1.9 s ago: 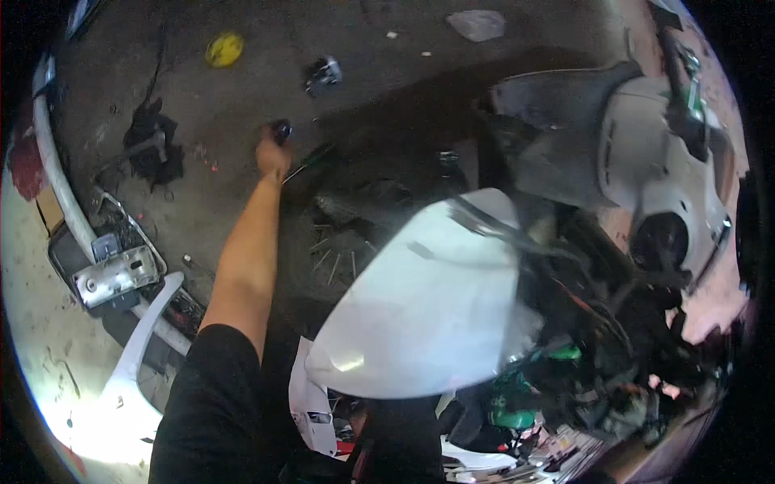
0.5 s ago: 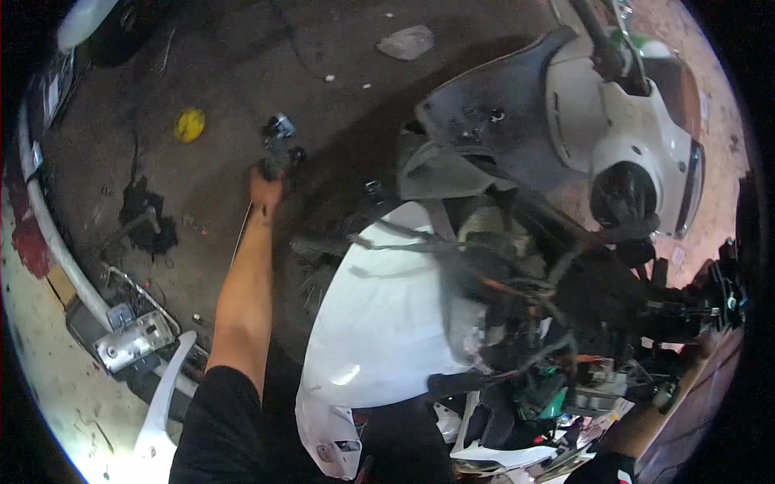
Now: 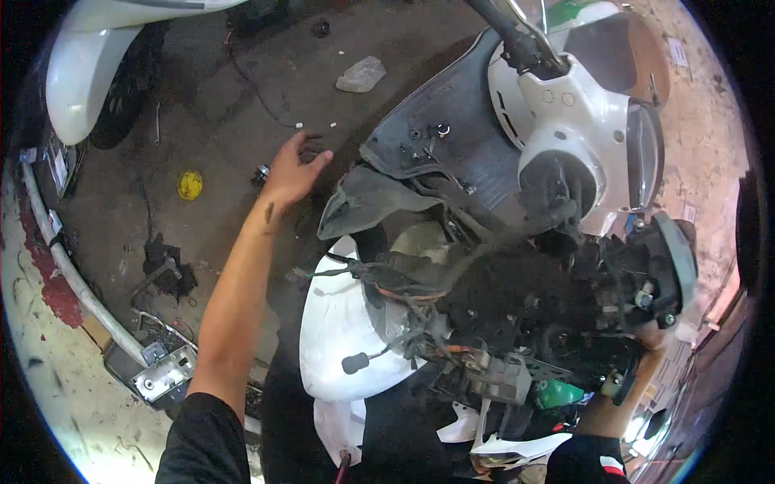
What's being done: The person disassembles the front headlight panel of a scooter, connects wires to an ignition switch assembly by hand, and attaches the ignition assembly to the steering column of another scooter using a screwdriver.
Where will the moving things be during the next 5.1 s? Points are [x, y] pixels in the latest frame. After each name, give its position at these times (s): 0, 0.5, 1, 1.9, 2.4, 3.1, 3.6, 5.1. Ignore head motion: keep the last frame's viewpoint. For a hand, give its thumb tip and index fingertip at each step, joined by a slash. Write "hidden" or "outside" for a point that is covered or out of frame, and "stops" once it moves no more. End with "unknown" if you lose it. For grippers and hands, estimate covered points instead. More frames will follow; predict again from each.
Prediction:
silver and black ignition switch assembly: [654, 272] [631, 264] [609, 294] [601, 264] [598, 268] [562, 275] [583, 287] [547, 320]
small black plastic cover: [310, 151] [295, 211] [355, 188] hidden hidden hidden hidden hidden
left hand: [329, 151]/[318, 135] [318, 202]/[308, 190] [399, 200]/[367, 164] [631, 291]/[556, 190] [635, 302]/[548, 200] [599, 323]/[520, 222] [634, 332]/[542, 237] [595, 364]/[486, 289]
right hand: [615, 304]/[661, 221] [606, 303]/[647, 217] [597, 340]/[628, 249] [654, 97]/[655, 88] [631, 76]/[629, 70] [661, 207]/[652, 197] [616, 282]/[616, 263] [588, 279]/[573, 261]

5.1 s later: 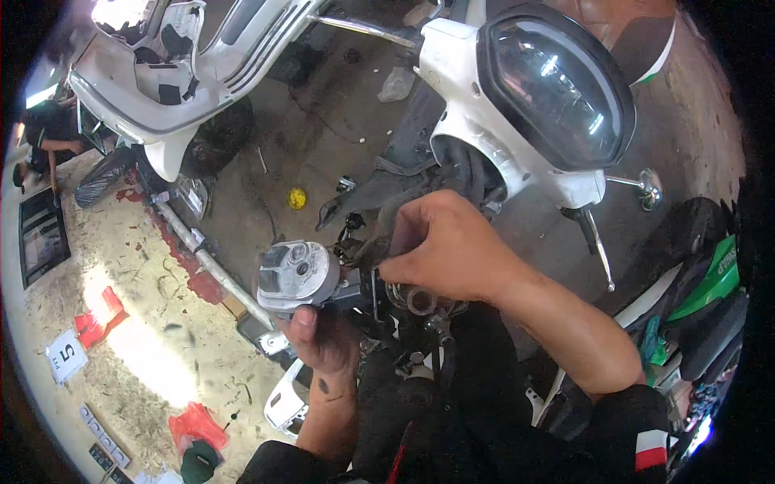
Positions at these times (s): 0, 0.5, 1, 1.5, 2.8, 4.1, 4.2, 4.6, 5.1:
silver and black ignition switch assembly: [299, 278] [290, 279] [323, 263] [333, 260] [321, 248] [326, 264] [321, 268] [320, 267] [327, 262]
left hand: [297, 309]/[278, 259] [289, 310]/[274, 257] [335, 287]/[279, 233] [345, 287]/[289, 231] [302, 250]/[298, 215] [410, 262]/[339, 202] [406, 265]/[335, 208] stops
right hand: [393, 265]/[407, 248] [385, 267]/[401, 252] [402, 267]/[418, 250] [408, 267]/[414, 250] [404, 269]/[384, 255] [467, 242]/[464, 220] [475, 233]/[473, 219] [471, 244]/[462, 230] [466, 258]/[453, 243]

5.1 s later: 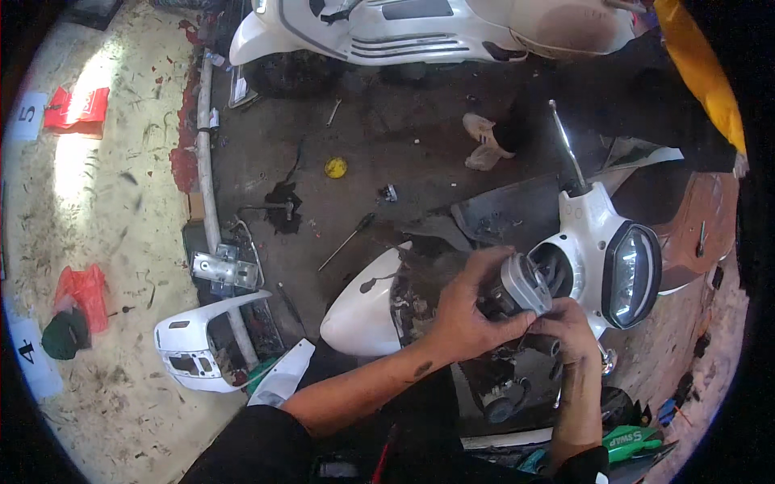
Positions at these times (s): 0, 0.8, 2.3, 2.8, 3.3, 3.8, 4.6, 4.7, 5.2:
silver and black ignition switch assembly: [517, 287] [523, 264] hidden [501, 262] [501, 262] [501, 262] [503, 257] [503, 264] [505, 271]
long green-handled screwdriver: [348, 242] [348, 242] [309, 231] outside [555, 410] [551, 385] [562, 357] [561, 353] [550, 346]
left hand: [529, 318]/[508, 247] [526, 304]/[525, 227] [290, 253]/[290, 256] [408, 450]/[398, 440] [583, 443]/[589, 438] [579, 408]/[570, 382] [510, 259]/[458, 233] [515, 260]/[464, 238] [511, 268]/[467, 243]
right hand: [530, 330]/[524, 316] [580, 295]/[576, 285] [598, 310]/[613, 303] outside/[611, 431] [555, 461]/[562, 448] [569, 431]/[574, 416] [600, 390]/[602, 372] [603, 383]/[604, 366] [597, 382]/[598, 361]

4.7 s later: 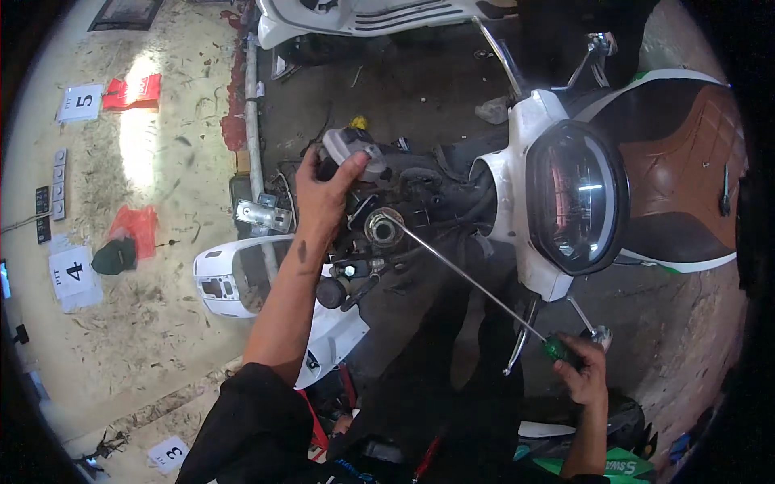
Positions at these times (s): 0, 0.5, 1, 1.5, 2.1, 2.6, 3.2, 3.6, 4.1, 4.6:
left hand: [362, 152]/[345, 144] [351, 156]/[338, 145] [348, 154]/[335, 142] [343, 154]/[329, 143] [352, 155]/[339, 145] [352, 153]/[335, 144] [355, 158]/[338, 147] [355, 158]/[336, 141] [356, 160]/[340, 150] [357, 158]/[339, 148]
right hand: [554, 361]/[561, 338] [552, 359]/[558, 330] [575, 355]/[571, 326] [573, 367]/[583, 349] [588, 362]/[598, 337] [590, 348]/[601, 340] [597, 360]/[601, 349] [592, 368]/[602, 352] [589, 354]/[602, 343] [585, 356]/[600, 343]

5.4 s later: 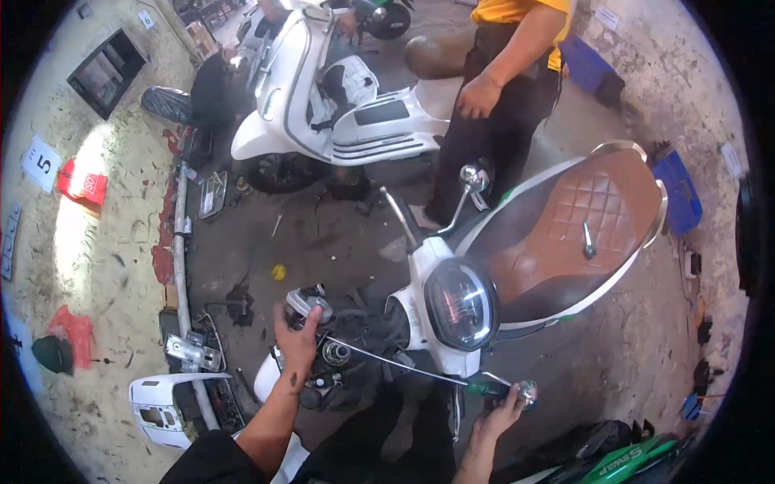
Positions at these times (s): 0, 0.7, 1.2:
long green-handled screwdriver: [419, 370] [592, 379] [576, 335]
left hand: [317, 307]/[300, 303] [302, 298]/[273, 290] [324, 302]/[295, 295]
right hand: [512, 385]/[518, 381] [628, 288]/[627, 280] [580, 239]/[587, 237]

